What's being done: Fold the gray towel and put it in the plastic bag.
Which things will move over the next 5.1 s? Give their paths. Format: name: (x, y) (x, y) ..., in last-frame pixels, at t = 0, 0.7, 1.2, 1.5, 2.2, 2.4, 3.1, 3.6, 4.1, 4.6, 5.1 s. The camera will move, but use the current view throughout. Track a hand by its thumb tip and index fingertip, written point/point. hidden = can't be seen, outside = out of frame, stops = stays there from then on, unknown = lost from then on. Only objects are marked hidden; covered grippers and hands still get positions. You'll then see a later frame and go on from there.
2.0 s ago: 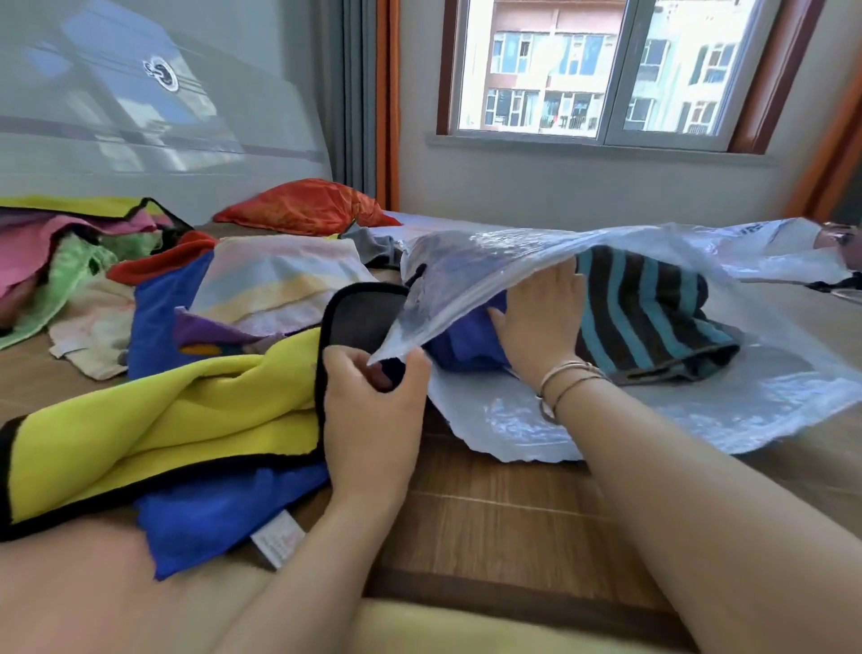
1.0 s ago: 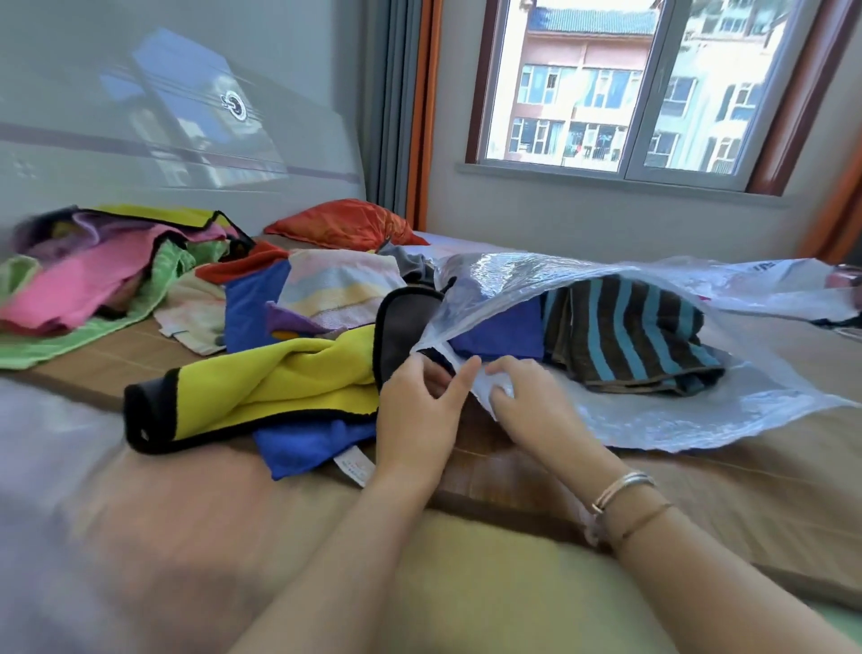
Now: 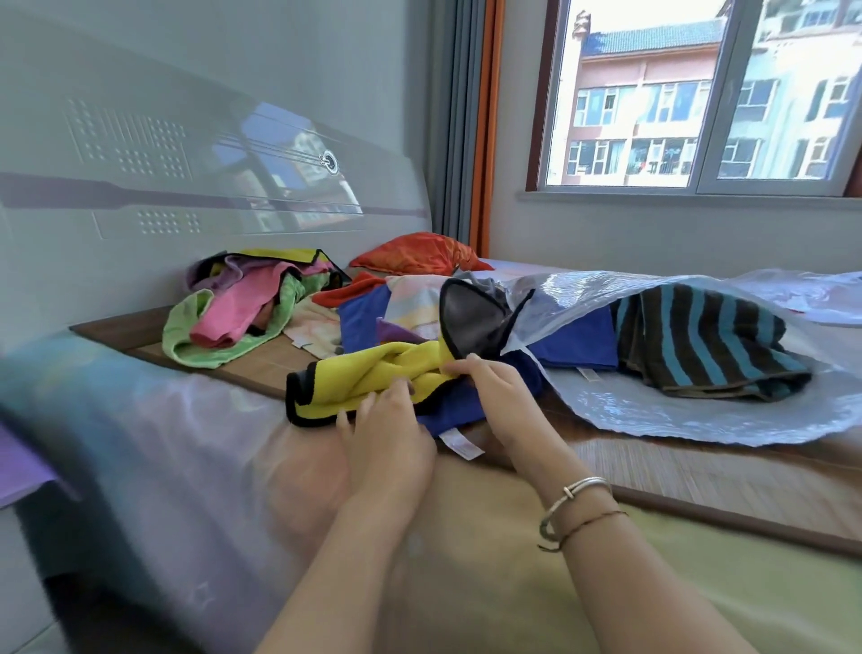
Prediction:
gray and yellow towel: (400, 364) (560, 467) (609, 546) (633, 546) (668, 541) (688, 508) (627, 552) (630, 564) (620, 490) (678, 372) (697, 363)
clear plastic bag: (687, 357) (687, 357) (687, 357) (687, 357) (687, 357) (687, 357) (687, 357) (687, 357) (687, 357) (627, 306) (663, 357)
left hand: (409, 414)/(411, 387) (487, 451)/(483, 449) (640, 501)/(655, 489) (665, 515)/(663, 502) (709, 503)/(650, 487) (653, 499)/(575, 526) (526, 435)/(526, 435) (569, 411)/(547, 412) (609, 380)/(610, 357) (612, 378)/(619, 365) (667, 410)/(647, 408)
right hand: (467, 358)/(443, 381) (713, 369)/(708, 345) (705, 527)/(701, 497) (756, 469)/(748, 431) (736, 463)/(733, 456) (809, 449)/(826, 442) (801, 431)/(814, 432) (676, 403)/(680, 418) (694, 381)/(677, 363) (702, 318)/(678, 306) (707, 328)/(688, 289)

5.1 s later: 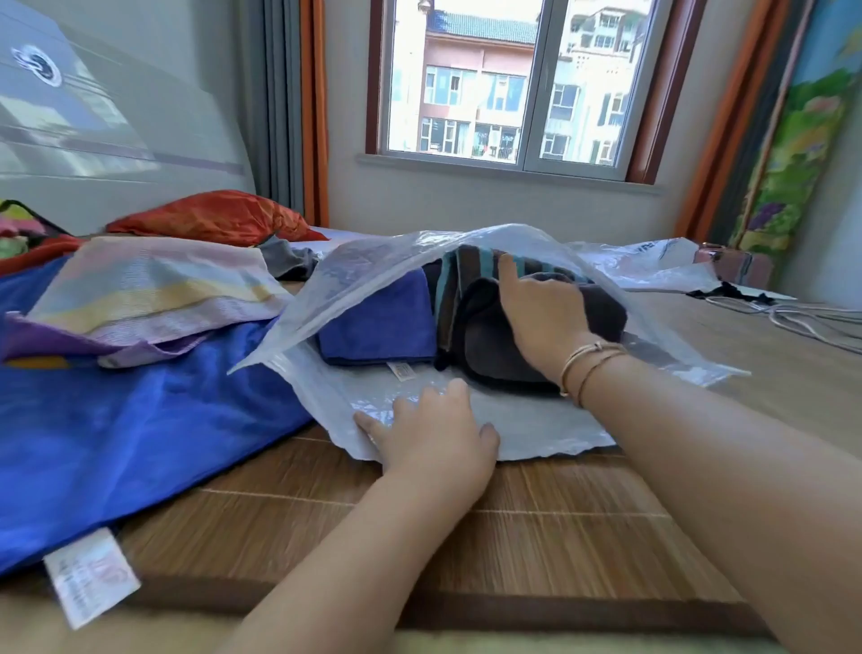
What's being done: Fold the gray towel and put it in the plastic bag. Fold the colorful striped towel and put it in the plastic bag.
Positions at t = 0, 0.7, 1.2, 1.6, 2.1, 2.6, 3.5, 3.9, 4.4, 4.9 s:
gray and yellow towel: (519, 344) (533, 310) (531, 326) stops
rainbow striped towel: (155, 299) (155, 299) (155, 299) (155, 299) outside (130, 477) outside outside outside outside
left hand: (484, 415)/(461, 415) (501, 430)/(490, 396) (103, 522)/(183, 501) outside outside outside (64, 548)/(37, 596) (177, 420)/(190, 364) outside outside
right hand: (527, 302)/(506, 255) (475, 358)/(487, 286) (250, 408)/(247, 397) (57, 393)/(46, 365) outside unknown

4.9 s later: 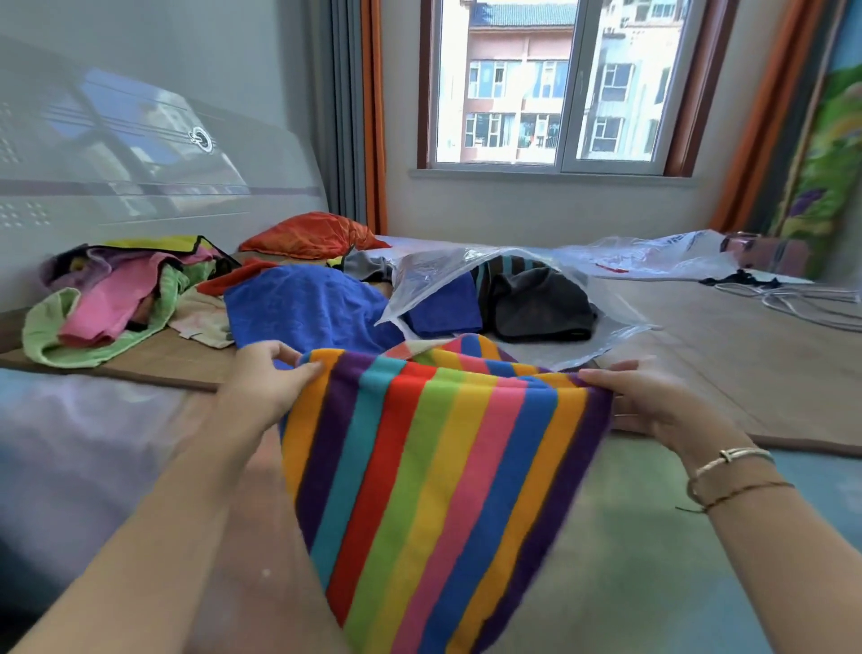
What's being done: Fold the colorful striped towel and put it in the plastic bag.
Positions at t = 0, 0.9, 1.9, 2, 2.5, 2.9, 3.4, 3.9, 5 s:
rainbow striped towel: (444, 465) (294, 374) (253, 339) (257, 378) (261, 389) (257, 380) (231, 359) (261, 370) (325, 351)
left hand: (326, 359)/(304, 367) (98, 236)/(147, 209) (97, 324)/(123, 335) (124, 369)/(138, 380) (162, 339)/(133, 352) (172, 395)/(150, 407) (154, 321)/(146, 309) (227, 291)/(225, 271) (314, 356)/(289, 367)
right hand: (570, 378)/(584, 376) (399, 310)/(406, 297) (365, 326)/(380, 320) (365, 357)/(379, 345) (353, 314)/(358, 280) (343, 366)/(340, 326) (277, 368)/(287, 343) (262, 351)/(255, 326) (369, 355)/(384, 359)

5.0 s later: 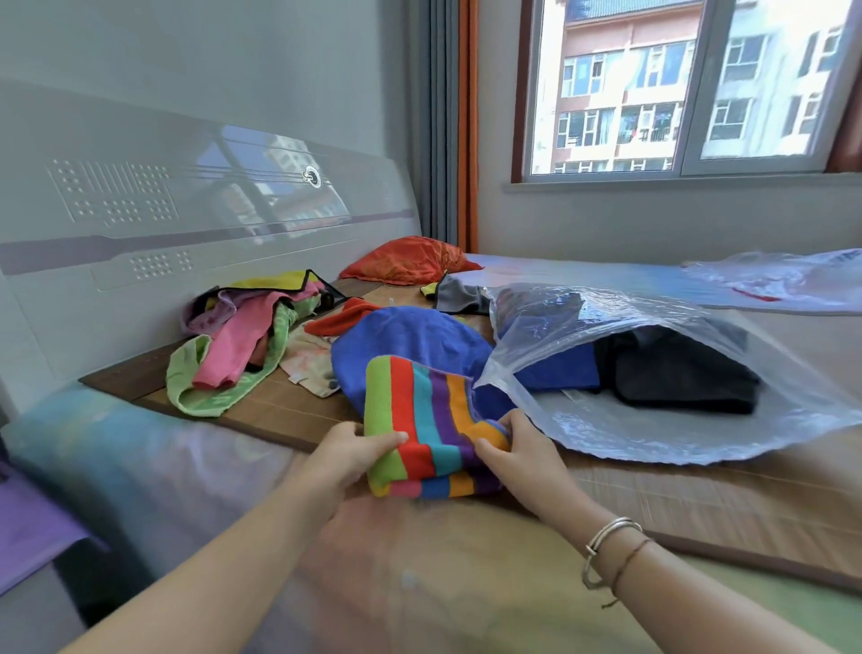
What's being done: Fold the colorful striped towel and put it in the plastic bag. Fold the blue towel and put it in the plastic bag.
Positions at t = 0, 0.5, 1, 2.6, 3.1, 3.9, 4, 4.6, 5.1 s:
rainbow striped towel: (428, 429) (474, 479) (636, 459) (527, 332) (557, 359) stops
blue embossed towel: (411, 340) (411, 340) (411, 340) (411, 340) (415, 383) (398, 483) (400, 489) (546, 567) (521, 584)
clear plastic bag: (653, 371) (653, 371) (640, 342) (638, 374) (643, 380) stops
left hand: (416, 434)/(389, 438) (463, 420)/(484, 391) (559, 368)/(565, 381) (509, 384)/(521, 407) (459, 432)/(438, 413) (419, 547)/(425, 580) (428, 530)/(423, 576) (458, 499)/(426, 467) (452, 528)/(446, 523)
right hand: (476, 437)/(493, 441) (546, 458)/(497, 354) (658, 397)/(653, 377) (526, 354)/(525, 340) (533, 422)/(520, 410) (472, 476)/(460, 507) (477, 483)/(482, 506) (665, 492)/(668, 494) (523, 487)/(481, 451)

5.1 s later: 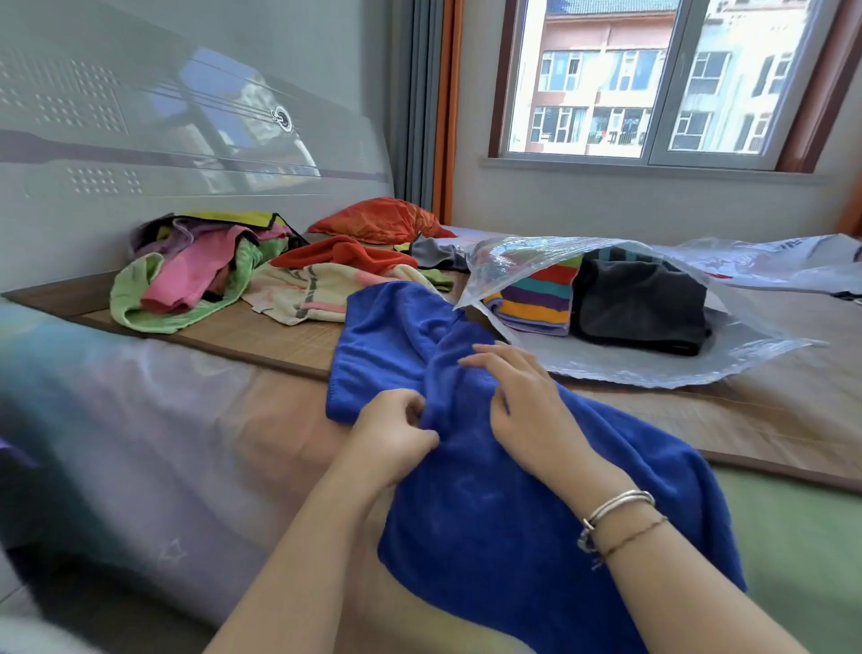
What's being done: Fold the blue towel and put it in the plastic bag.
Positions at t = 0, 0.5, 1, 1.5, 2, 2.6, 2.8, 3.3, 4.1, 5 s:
blue embossed towel: (498, 485) (501, 489) (575, 478) (541, 467) (544, 463) (585, 518) (580, 517) (601, 519) (605, 559) (656, 412)
left hand: (429, 436)/(424, 427) (455, 431)/(449, 434) (436, 381)/(423, 405) (420, 379)/(437, 387) (443, 357)/(441, 362) (512, 407)/(506, 413) (511, 408)/(505, 415) (531, 392)/(525, 391) (534, 405)/(534, 400) (609, 298)/(592, 254)
right hand: (503, 395)/(462, 361) (558, 391)/(555, 371) (725, 424)/(736, 409) (573, 328)/(563, 336) (536, 370)/(546, 378) (564, 406)/(594, 418) (530, 401)/(549, 365) (567, 382)/(558, 387) (535, 414)/(503, 428) (652, 110)/(632, 125)

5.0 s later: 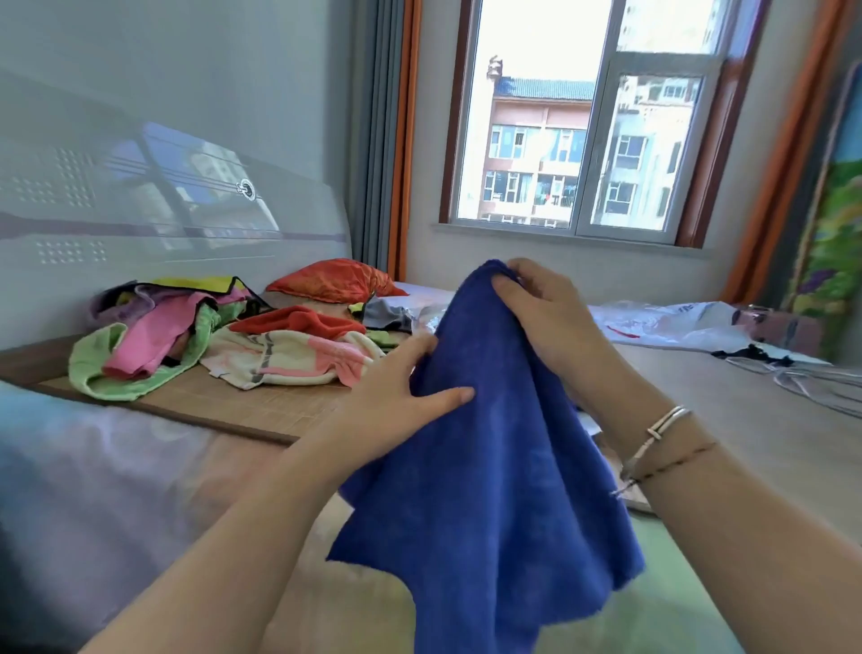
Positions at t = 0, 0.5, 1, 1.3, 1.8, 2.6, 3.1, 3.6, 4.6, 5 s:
blue embossed towel: (498, 465) (416, 409) (286, 416) (246, 283) (231, 366) (260, 431) (263, 447) (253, 435) (326, 424) (366, 450)
left hand: (474, 388)/(464, 358) (288, 314)/(281, 331) (103, 326)/(112, 323) (36, 143)/(75, 139) (39, 371)/(65, 359) (137, 367)/(143, 369) (157, 432)/(92, 443) (147, 421)/(137, 432) (297, 418)/(255, 417) (343, 412)/(336, 428)
right hand: (493, 274)/(477, 286) (519, 215)/(508, 235) (399, 277)/(400, 288) (371, 181)/(358, 178) (366, 334)/(371, 348) (372, 375)/(373, 374) (367, 390)/(389, 384) (283, 456)/(287, 412) (364, 403)/(372, 422) (413, 459)/(419, 453)

